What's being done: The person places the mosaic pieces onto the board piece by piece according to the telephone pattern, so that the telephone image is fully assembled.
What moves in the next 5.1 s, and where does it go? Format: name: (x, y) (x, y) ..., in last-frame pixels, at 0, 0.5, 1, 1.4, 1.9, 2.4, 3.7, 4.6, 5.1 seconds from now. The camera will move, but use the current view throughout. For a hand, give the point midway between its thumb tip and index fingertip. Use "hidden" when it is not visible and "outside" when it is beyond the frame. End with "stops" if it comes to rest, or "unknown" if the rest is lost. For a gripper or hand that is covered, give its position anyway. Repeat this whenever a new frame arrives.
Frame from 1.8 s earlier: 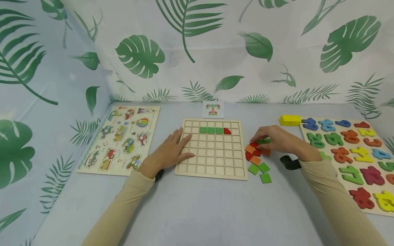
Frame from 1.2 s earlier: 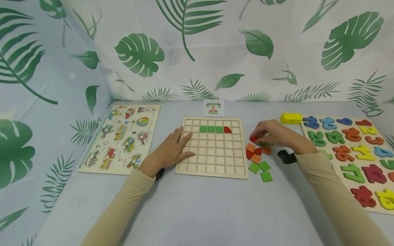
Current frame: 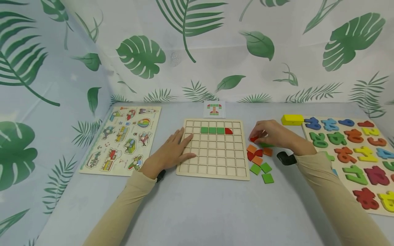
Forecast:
red quarter-circle tile: (253, 139) (248, 133) (224, 130) (209, 128) (199, 129) stops
right hand: (258, 142) (252, 137) (229, 134) (213, 132) (205, 129) (202, 130) (201, 131) (202, 131) (230, 126)

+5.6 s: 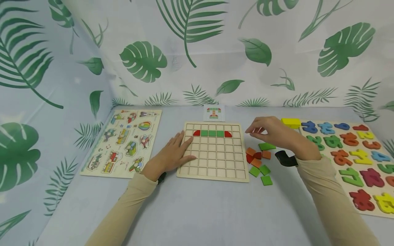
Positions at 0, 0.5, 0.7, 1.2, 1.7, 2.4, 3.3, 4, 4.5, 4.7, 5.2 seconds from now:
green square tile: (272, 146) (270, 145) (270, 145) (271, 144) (273, 145) (272, 145) (240, 137) (228, 140) stops
right hand: (255, 136) (273, 145) (275, 145) (277, 146) (278, 146) (277, 147) (246, 137) (234, 139) stops

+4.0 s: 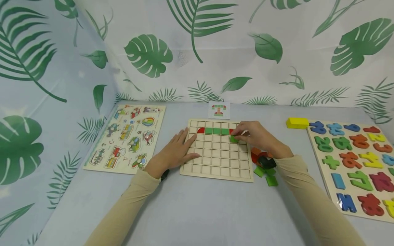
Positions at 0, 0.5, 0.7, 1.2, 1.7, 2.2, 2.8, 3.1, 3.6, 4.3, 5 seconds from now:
green square tile: (269, 147) (269, 147) (269, 147) (269, 147) (269, 147) (269, 147) (269, 145) (269, 144) (268, 144) (271, 144) (250, 130)
right hand: (239, 138) (239, 138) (239, 139) (239, 139) (240, 140) (257, 138) (270, 147) (271, 147) (273, 146) (274, 146) (255, 131)

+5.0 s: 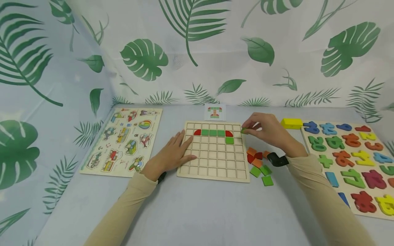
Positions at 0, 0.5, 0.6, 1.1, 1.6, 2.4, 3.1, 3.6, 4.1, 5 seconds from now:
green square tile: (245, 131) (206, 130) (203, 131) (197, 137) stops
right hand: (250, 131) (213, 130) (210, 130) (203, 136) (202, 137) (202, 137) (207, 140) (240, 134) (259, 153) (269, 159)

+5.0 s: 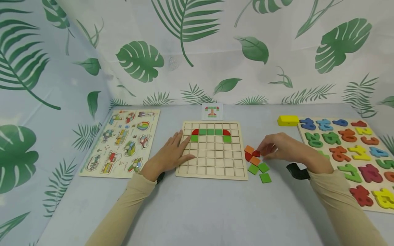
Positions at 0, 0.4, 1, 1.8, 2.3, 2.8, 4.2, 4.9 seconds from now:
orange square tile: (265, 153) (265, 152) (265, 152) (266, 153) (254, 141) (219, 133) (210, 139) (210, 139)
right hand: (266, 157) (271, 154) (271, 153) (271, 154) (258, 143) (224, 133) (216, 137) (215, 138)

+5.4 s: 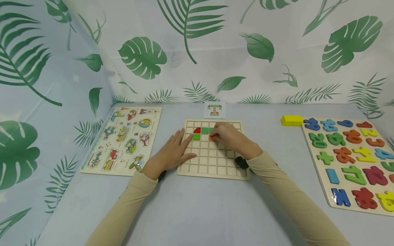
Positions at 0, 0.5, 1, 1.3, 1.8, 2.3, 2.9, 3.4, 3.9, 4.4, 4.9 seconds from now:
orange square tile: (252, 149) (252, 149) (252, 149) (252, 149) (251, 149) (251, 146) (251, 146) (251, 146) (251, 146) (236, 140) (217, 141)
right hand: (218, 138) (224, 141) (246, 142) (252, 148) (255, 151) (255, 148) (256, 148) (257, 148) (256, 148) (242, 142) (222, 141)

